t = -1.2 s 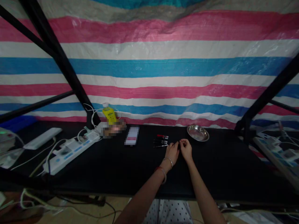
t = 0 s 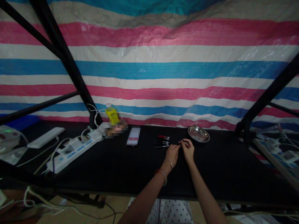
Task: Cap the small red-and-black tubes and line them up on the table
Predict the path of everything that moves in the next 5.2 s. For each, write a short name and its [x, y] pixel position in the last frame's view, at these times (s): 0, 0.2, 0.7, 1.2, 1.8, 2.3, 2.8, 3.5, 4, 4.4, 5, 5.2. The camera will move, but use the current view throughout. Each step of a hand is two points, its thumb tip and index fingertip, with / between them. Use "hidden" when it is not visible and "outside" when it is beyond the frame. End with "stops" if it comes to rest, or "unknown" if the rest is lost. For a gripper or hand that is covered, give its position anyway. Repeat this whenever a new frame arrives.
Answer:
black tube: [163, 141] [163, 141] [163, 141] [163, 141] [163, 141] [163, 141] [163, 140] [163, 139] [163, 139] [163, 139] [171, 140] [171, 140]
left hand: [177, 149]/[181, 147] [177, 149]/[182, 145] [179, 151]/[184, 148] [179, 151]/[185, 149] [178, 150]/[183, 149] [177, 148]/[178, 145] [159, 135]/[160, 135] [159, 139]/[159, 138] [159, 139]/[159, 139] [158, 138]/[158, 137] [166, 143]/[165, 142] [165, 143]/[164, 143]
right hand: [181, 141]/[183, 140] [180, 141]/[183, 140] [180, 142]/[181, 141] [179, 142]/[180, 141] [178, 143]/[178, 141] [178, 142]/[179, 140] [185, 140]/[185, 140] [176, 138]/[178, 138] [177, 137]/[179, 138] [178, 137]/[180, 138] [179, 136]/[181, 135] [179, 136]/[181, 135]

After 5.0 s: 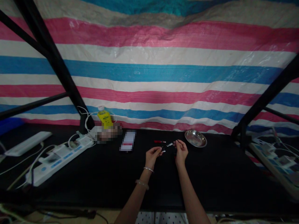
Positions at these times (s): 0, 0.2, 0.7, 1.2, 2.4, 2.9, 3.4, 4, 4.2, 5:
black tube: [167, 146] [167, 146] [166, 145] [167, 147] [162, 147] [160, 143] [158, 145] stops
left hand: [162, 149]/[161, 148] [162, 149]/[161, 148] [161, 149]/[160, 149] [162, 150]/[161, 150] [157, 148]/[157, 147] [154, 143]/[154, 142] [151, 144]/[152, 143] [150, 145]/[152, 143] [150, 144]/[152, 143] [177, 157]/[182, 153]
right hand: [176, 141]/[178, 140] [176, 142]/[178, 140] [174, 143]/[176, 142] [176, 142]/[177, 142] [170, 145]/[171, 145] [169, 143]/[169, 144] [165, 148]/[164, 146] [172, 149]/[172, 146] [178, 157]/[180, 153] [179, 158]/[176, 155]

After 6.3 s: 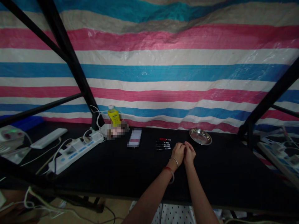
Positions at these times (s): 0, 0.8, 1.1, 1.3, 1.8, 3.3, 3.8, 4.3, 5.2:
left hand: [184, 148]/[187, 149] [183, 149]/[184, 147] [184, 150]/[186, 147] [184, 150]/[185, 148] [184, 150]/[185, 147] [185, 151]/[186, 152] [184, 150]/[185, 151] [181, 148]/[184, 150] [161, 137]/[162, 136]

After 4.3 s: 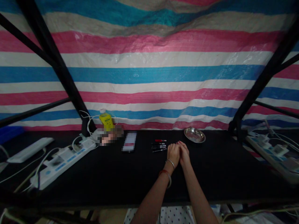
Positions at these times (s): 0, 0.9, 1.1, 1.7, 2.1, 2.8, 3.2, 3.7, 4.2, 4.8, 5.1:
red tube: [160, 141] [161, 141] [161, 141] [161, 141] [160, 135] [163, 136] [162, 135] [161, 135] [159, 137] stops
small red cap: hidden [169, 140] [168, 140] [168, 139] [168, 137] [169, 136] [167, 135] [167, 134] hidden hidden hidden
left hand: [178, 148]/[180, 149] [157, 139]/[158, 137] [157, 138]/[158, 138] [157, 141]/[158, 141] [157, 137]/[157, 137] [161, 138]/[161, 137] [161, 137]/[161, 136] [159, 138]/[160, 136] [155, 139]/[155, 139] [159, 142]/[157, 137] [163, 150]/[161, 140]
right hand: [179, 143]/[180, 142] [170, 136]/[173, 137] [168, 136]/[171, 137] [169, 135]/[171, 136] [169, 134]/[172, 136] [171, 133]/[174, 134] [169, 132]/[171, 135] [168, 133]/[171, 134] [166, 135]/[167, 138] [165, 139]/[165, 140] [165, 140]/[165, 141]

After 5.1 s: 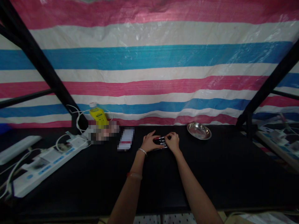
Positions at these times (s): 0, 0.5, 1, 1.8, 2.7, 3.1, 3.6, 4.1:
left hand: [163, 148]/[161, 137] [160, 145]/[161, 138] [159, 141]/[159, 135] [160, 136]/[157, 129] [157, 131]/[158, 127] [154, 130]/[155, 127] [150, 128]/[155, 128] [141, 129]/[149, 127]
right hand: [166, 136]/[166, 138] [159, 138]/[158, 135] [160, 138]/[159, 134] [162, 138]/[162, 133] [161, 138]/[162, 133] [161, 137]/[162, 133] [160, 137]/[162, 132] [154, 142]/[156, 134]

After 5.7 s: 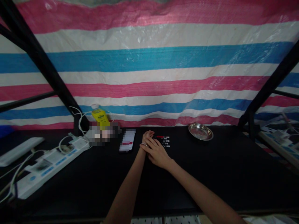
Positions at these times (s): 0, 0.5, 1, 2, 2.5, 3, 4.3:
black tube: [165, 146] [162, 146] [164, 149] [172, 142] [172, 143] [174, 142] [183, 142]
right hand: [149, 155]/[140, 145] [164, 152]/[165, 148] [165, 151]/[164, 148] [171, 139]/[168, 142] [172, 139]/[170, 141] [172, 138]/[171, 142] [182, 138]/[181, 136]

